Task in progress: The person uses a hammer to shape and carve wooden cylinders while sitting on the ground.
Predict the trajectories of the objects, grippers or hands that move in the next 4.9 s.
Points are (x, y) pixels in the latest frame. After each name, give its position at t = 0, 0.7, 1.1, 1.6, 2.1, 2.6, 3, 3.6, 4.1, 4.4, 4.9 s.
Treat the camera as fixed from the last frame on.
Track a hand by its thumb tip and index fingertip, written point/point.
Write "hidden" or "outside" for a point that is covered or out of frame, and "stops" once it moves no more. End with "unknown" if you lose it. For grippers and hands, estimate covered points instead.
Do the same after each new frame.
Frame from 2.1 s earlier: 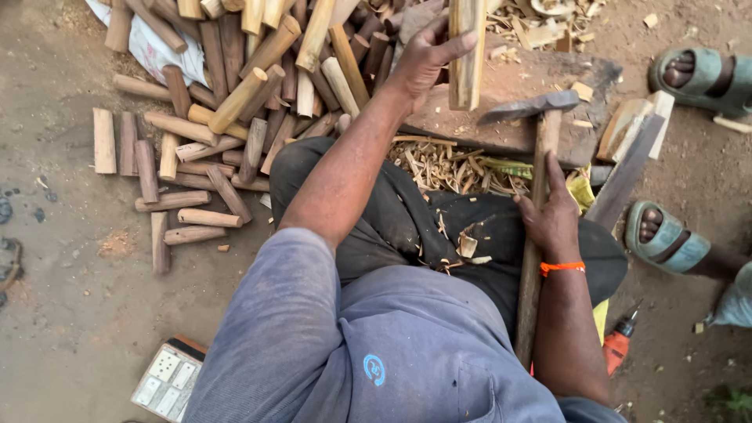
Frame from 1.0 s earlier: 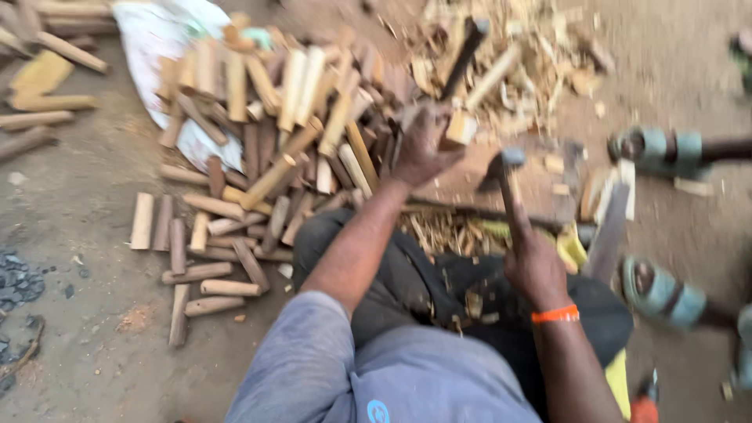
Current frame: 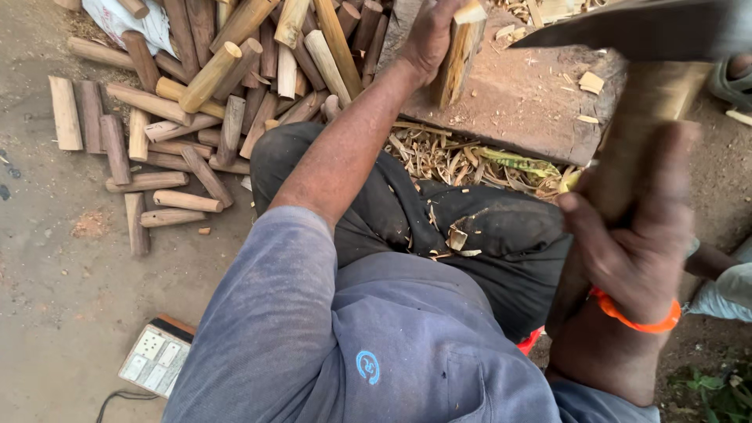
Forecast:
adze hammer with wooden handle: (635, 147) (578, 108) (599, 103) (597, 90) (555, 111) (600, 85) (536, 106) (538, 96) (513, 116) (513, 120) (514, 134)
rectangular yellowish wood block: (459, 53) (451, 66) (455, 65) (453, 63) (455, 64) (459, 62) (453, 64) (448, 59) (447, 49) (453, 54) (455, 66)
left hand: outside/(482, 14) (466, 14)/(483, 17) (467, 10)/(481, 24) (465, 9)/(479, 26) (471, 1)/(485, 22) (470, 5)/(488, 23) (467, 10)/(486, 28) outside/(482, 15) outside/(473, 17) outside outside
right hand: (548, 197)/(624, 120) (533, 155)/(593, 86) (547, 162)/(618, 76) (550, 148)/(632, 59) (522, 154)/(571, 70) (550, 143)/(627, 51) (510, 148)/(557, 55) (515, 144)/(567, 42) (495, 156)/(521, 76) (494, 155)/(532, 82) (495, 162)/(531, 97)

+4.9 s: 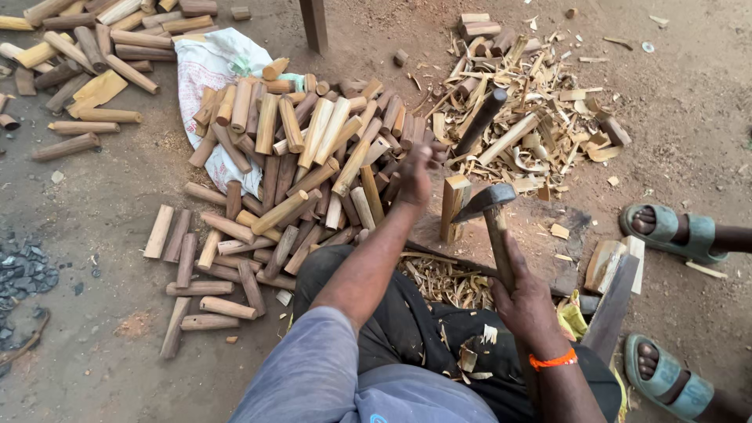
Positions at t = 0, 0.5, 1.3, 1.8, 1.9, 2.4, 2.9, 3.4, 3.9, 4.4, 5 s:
left hand: (426, 150)/(445, 154) (396, 181)/(458, 192) (445, 160)/(463, 167) (445, 158)/(460, 168) (443, 158)/(459, 168) (438, 158)/(454, 165) (437, 164)/(458, 175) (445, 163)/(460, 171) (444, 163)/(459, 171) (440, 169)/(452, 175) (439, 167)/(452, 178)

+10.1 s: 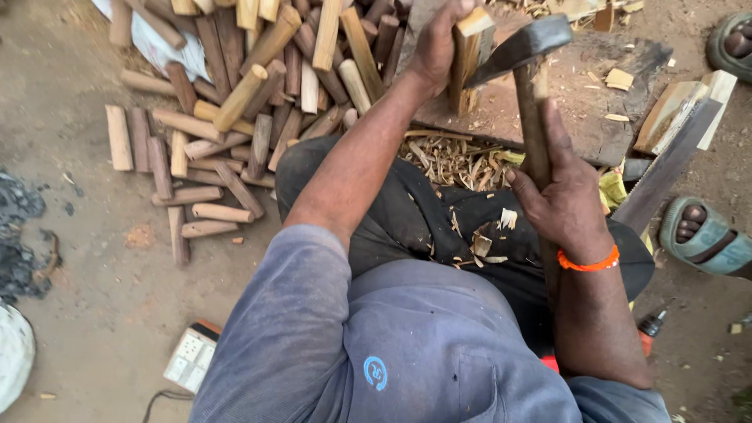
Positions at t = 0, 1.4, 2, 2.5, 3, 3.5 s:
adze hammer with wooden handle: (536, 135) (653, 120) (684, 146) (673, 134) (627, 121) (635, 248)
rectangular yellowish wood block: (469, 61) (464, 81) (466, 84) (465, 81) (470, 86) (471, 87)
left hand: (466, 10)/(488, 19) (463, 40)/(482, 39) (465, 43)/(486, 40) (462, 40)/(483, 35) (465, 41)/(483, 46) (470, 40)/(486, 48)
right hand: (512, 176)/(553, 103) (567, 164)/(637, 76) (581, 158)/(660, 71) (570, 160)/(634, 75) (574, 179)/(646, 91) (551, 182)/(602, 96)

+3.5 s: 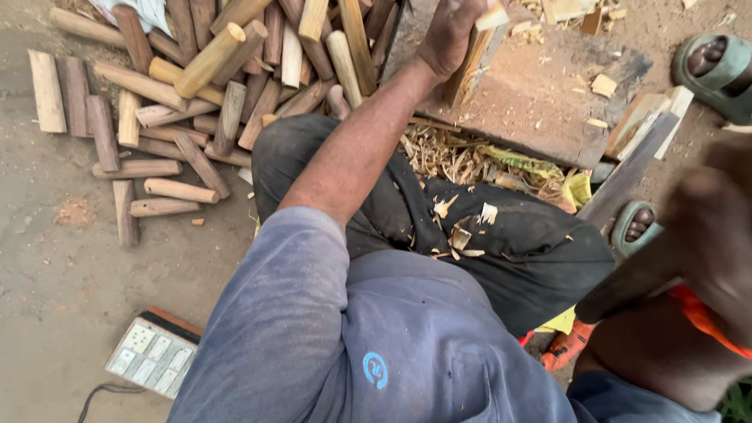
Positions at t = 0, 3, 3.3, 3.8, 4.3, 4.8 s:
adze hammer with wooden handle: (664, 258) (635, 131) (558, 129) (572, 167) (584, 163) (588, 152)
rectangular yellowish wood block: (477, 55) (475, 53) (466, 25) (521, 122) (482, 87) (483, 79)
left hand: (488, 2)/(497, 12) outside/(489, 5) (489, 13)/(490, 14) (529, 97)/(530, 109) (484, 89)/(482, 77) (489, 70)/(487, 61)
right hand: (578, 180)/(664, 103) (579, 175)/(664, 100) (531, 174)/(572, 107) (548, 192)/(600, 133) (566, 186)/(613, 131) (562, 182)/(614, 123)

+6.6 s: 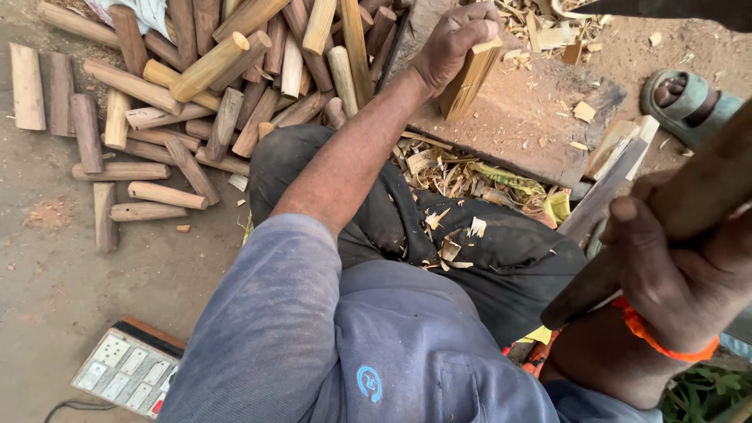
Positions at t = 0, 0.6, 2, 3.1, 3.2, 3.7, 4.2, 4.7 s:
adze hammer with wooden handle: (705, 188) (673, 157) (554, 140) (539, 142) (588, 133) (572, 138) (533, 154) (693, 233)
left hand: (489, 33)/(492, 42) (491, 35)/(497, 49) (495, 22)/(509, 38) (501, 35)/(499, 47) (500, 27)/(505, 42) (499, 24)/(503, 35) (494, 30)/(501, 41) (493, 37)/(502, 45)
right hand: (620, 214)/(737, 164) (594, 204)/(711, 149) (526, 172)/(582, 89) (553, 179)/(625, 99) (551, 183)/(605, 124) (545, 182)/(592, 113) (511, 178)/(544, 106) (615, 202)/(657, 171)

